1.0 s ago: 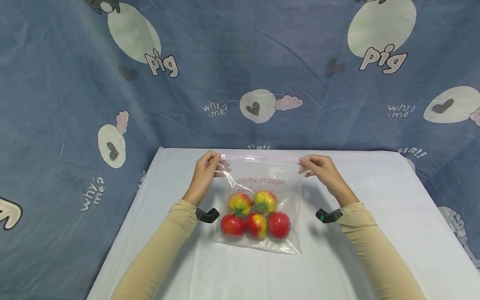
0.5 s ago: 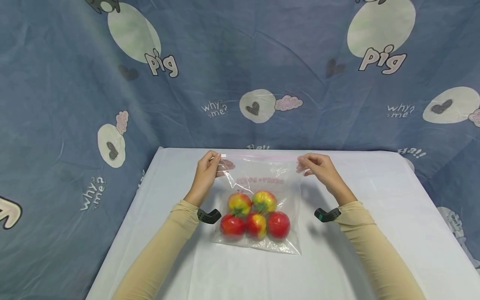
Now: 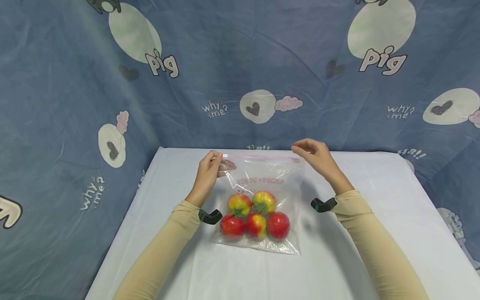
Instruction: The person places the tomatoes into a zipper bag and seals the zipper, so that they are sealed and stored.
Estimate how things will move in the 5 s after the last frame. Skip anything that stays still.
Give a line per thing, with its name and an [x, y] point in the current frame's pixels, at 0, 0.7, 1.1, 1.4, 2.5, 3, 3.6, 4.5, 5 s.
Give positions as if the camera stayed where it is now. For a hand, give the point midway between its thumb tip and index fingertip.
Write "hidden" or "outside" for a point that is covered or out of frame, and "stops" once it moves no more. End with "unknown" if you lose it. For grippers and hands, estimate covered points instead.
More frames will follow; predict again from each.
right hand: [285, 147] [253, 145] [234, 152] [224, 154] [221, 158] [222, 159] [224, 161] [229, 162] [231, 162]

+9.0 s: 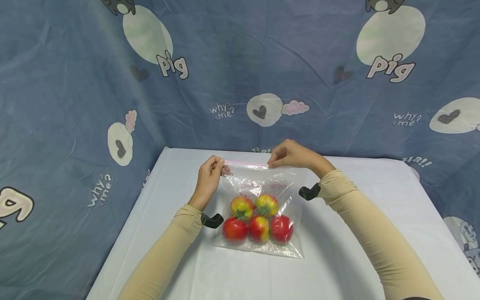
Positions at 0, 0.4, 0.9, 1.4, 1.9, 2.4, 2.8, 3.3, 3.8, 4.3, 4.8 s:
right hand: [263, 168] [264, 167] [260, 167] [263, 167] [270, 167] [275, 167] [282, 167] [289, 167] [288, 168] [286, 167] [281, 167]

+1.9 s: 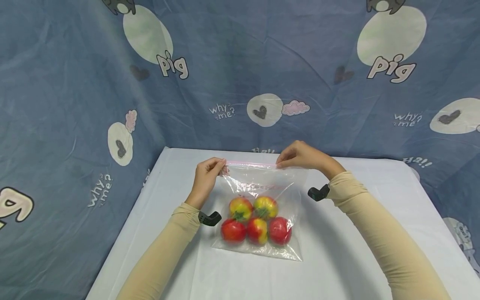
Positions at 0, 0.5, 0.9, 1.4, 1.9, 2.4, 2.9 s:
right hand: [270, 167] [275, 168] [282, 168] [289, 168] [288, 168] [286, 167] [281, 167]

